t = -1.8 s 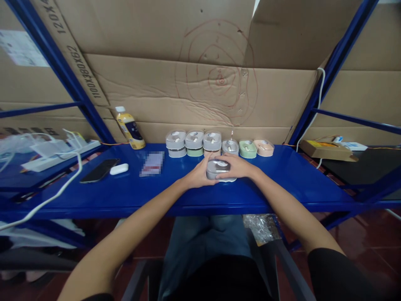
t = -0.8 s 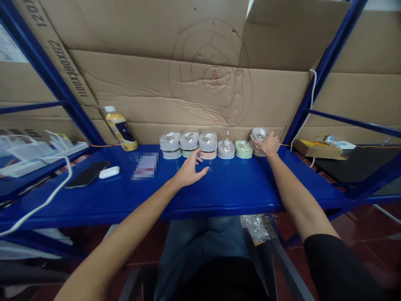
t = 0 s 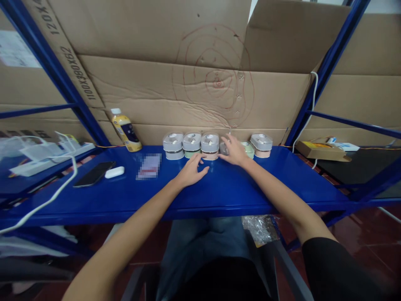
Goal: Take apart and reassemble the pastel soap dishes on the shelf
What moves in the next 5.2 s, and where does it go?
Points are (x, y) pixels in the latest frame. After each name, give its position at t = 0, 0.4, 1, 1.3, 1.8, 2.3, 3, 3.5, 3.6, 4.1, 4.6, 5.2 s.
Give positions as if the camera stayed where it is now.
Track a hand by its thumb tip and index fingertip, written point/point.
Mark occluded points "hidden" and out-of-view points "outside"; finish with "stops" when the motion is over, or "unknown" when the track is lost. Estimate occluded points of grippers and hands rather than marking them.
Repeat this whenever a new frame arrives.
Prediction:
gray soap dish: (210, 142) (209, 142) (212, 165) (215, 170) (214, 172) (204, 146) (216, 171) (216, 171) (216, 171) (216, 171) (243, 137) (243, 141)
clear soap dish lid: (210, 139) (209, 139) (212, 158) (215, 166) (233, 152) (240, 140) (226, 155) (216, 167) (216, 167) (216, 169) (243, 134) (243, 138)
cream soap dish base: hidden hidden (211, 172) (216, 181) (217, 179) (217, 179) (217, 179) (223, 181) (223, 181) hidden hidden hidden
left hand: (208, 167)/(208, 158) (205, 163)/(205, 158) (204, 164)/(209, 158) (213, 179)/(211, 157) (213, 181)/(215, 165) (196, 152)/(200, 155) (214, 183)/(212, 156) (216, 183)/(211, 153) (217, 183)/(212, 154) (216, 182)/(215, 162) (206, 163)/(202, 151) (206, 164)/(204, 154)
right hand: (219, 155)/(221, 138) (212, 153)/(209, 138) (230, 174)/(218, 155) (225, 181)/(214, 163) (228, 161)/(227, 151) (247, 133)/(237, 139) (224, 162)/(222, 153) (216, 181)/(211, 161) (216, 181)/(211, 161) (221, 186)/(211, 162) (240, 143)/(250, 132) (235, 142)/(245, 131)

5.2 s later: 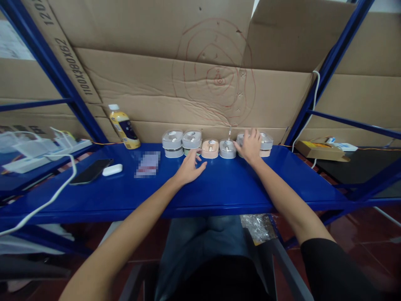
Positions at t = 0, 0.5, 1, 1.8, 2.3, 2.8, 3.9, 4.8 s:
peach soap dish: (210, 149) (208, 153) (209, 166) (215, 166) (214, 159) (214, 168) (219, 166) (208, 149)
clear soap dish lid: (210, 145) (209, 150) (210, 163) (230, 145) (230, 142) (217, 156) (218, 162) (210, 146)
left hand: (205, 163)/(203, 153) (204, 161)/(202, 152) (209, 171)/(203, 149) (211, 169)/(213, 168) (208, 165)/(209, 162) (214, 177)/(204, 153) (208, 169)/(208, 154) (203, 163)/(203, 160)
right hand: (235, 141)/(245, 130) (204, 165)/(206, 155) (211, 178)/(206, 159) (230, 139)/(228, 142) (232, 137)/(229, 141) (219, 169)/(214, 154) (214, 168)/(218, 157) (205, 157)/(213, 147)

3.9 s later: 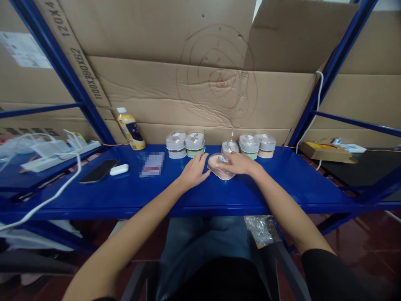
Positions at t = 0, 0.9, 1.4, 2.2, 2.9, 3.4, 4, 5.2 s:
peach soap dish: (221, 166) (210, 150) stops
gray soap dish: (195, 140) (195, 140) (195, 140) (195, 140) (201, 137) (214, 161) (216, 170) (194, 141)
clear soap dish lid: (220, 163) (212, 147) (212, 148) (212, 147) hidden hidden hidden hidden
clear soap dish lid: hidden (195, 137) (195, 137) (195, 137) (201, 134) (214, 156) (216, 166) hidden
left hand: (210, 169)/(210, 155) (205, 163)/(206, 161) (206, 166)/(206, 163) (206, 167)/(206, 164) (200, 160)/(199, 161) (203, 157)/(206, 152) (214, 181)/(209, 161) (195, 148)/(192, 144)
right hand: (216, 169)/(221, 158) (208, 158)/(215, 148) (211, 157)/(213, 148) (210, 157)/(213, 142) (204, 146)/(203, 131) (225, 174)/(221, 154) (231, 178)/(222, 160) unknown

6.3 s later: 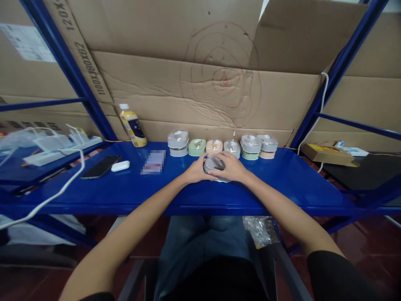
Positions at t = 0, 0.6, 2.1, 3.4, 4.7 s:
gray soap dish: (214, 167) (214, 167) (228, 141) (231, 142) (232, 140)
gray soap dish: (178, 139) (178, 139) (178, 139) (178, 137) (216, 168)
clear soap dish lid: (214, 164) (214, 165) (228, 138) (231, 138) hidden
clear soap dish lid: hidden (178, 135) (178, 135) (179, 135) (233, 148)
left hand: (217, 180)/(212, 154) (216, 180)/(214, 159) (206, 158)/(202, 150) (184, 141)/(171, 131) (213, 173)/(215, 169)
right hand: (209, 173)/(210, 157) (210, 174)/(209, 159) (225, 152)/(233, 136) (235, 139)/(241, 141) (230, 150)/(231, 144)

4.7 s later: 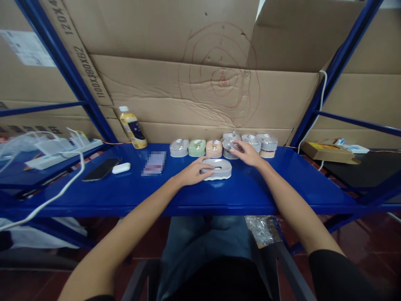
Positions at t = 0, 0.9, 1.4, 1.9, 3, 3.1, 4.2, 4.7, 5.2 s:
gray soap dish: (217, 168) (218, 170) (217, 168) (217, 167) (214, 140) stops
green soap dish: (197, 148) (197, 148) (197, 148) (197, 148) (199, 147) (198, 148) (217, 170) (211, 155) (216, 169)
clear soap dish lid: (233, 148) (225, 155) (218, 165) (217, 164) (214, 137) (214, 137) hidden hidden hidden
clear soap dish lid: hidden hidden hidden (197, 145) (198, 144) (198, 145) (235, 148) (235, 143) (224, 155)
left hand: (214, 173)/(216, 169) (216, 177)/(217, 164) (218, 182)/(213, 155) (217, 176)/(215, 156) (201, 152)/(197, 143) (202, 157)/(196, 148) (213, 181)/(218, 164) (208, 161)/(210, 157) (216, 180)/(215, 157)
right hand: (230, 150)/(231, 143) (223, 164)/(222, 150) (217, 179)/(213, 159) (219, 172)/(216, 153) (257, 128)/(246, 140) (256, 129)/(246, 140) (228, 152)/(228, 144) (231, 147)/(232, 140) (221, 166)/(219, 149)

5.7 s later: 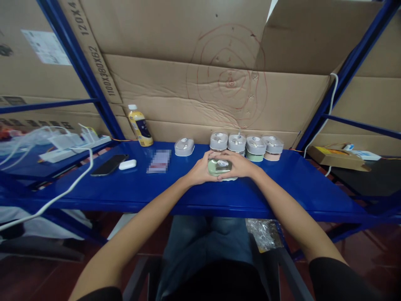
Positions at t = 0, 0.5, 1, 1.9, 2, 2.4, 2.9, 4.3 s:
green soap dish: (220, 167) (220, 167) (220, 167) (211, 168) (206, 168) (199, 156) (202, 148) (202, 148)
gray soap dish: (184, 147) (184, 147) (184, 147) (184, 147) (184, 147) (184, 147) (180, 147) (221, 171)
clear soap dish lid: (220, 164) (220, 163) (221, 163) (211, 165) (206, 165) (199, 153) (202, 144) (202, 144)
clear soap dish lid: (184, 144) (184, 144) (184, 144) (184, 144) (184, 144) (184, 144) (180, 143) (238, 152)
left hand: (222, 181)/(215, 151) (223, 182)/(218, 149) (223, 179)/(216, 147) (211, 180)/(203, 165) (206, 180)/(195, 168) (206, 161)/(194, 158) (198, 151)/(193, 143) (218, 182)/(219, 167)
right hand: (218, 180)/(211, 157) (218, 181)/(211, 157) (218, 180)/(211, 156) (220, 173)/(219, 154) (221, 168)/(221, 154) (221, 168)/(221, 160) (220, 169)/(220, 162) (230, 157)/(229, 148)

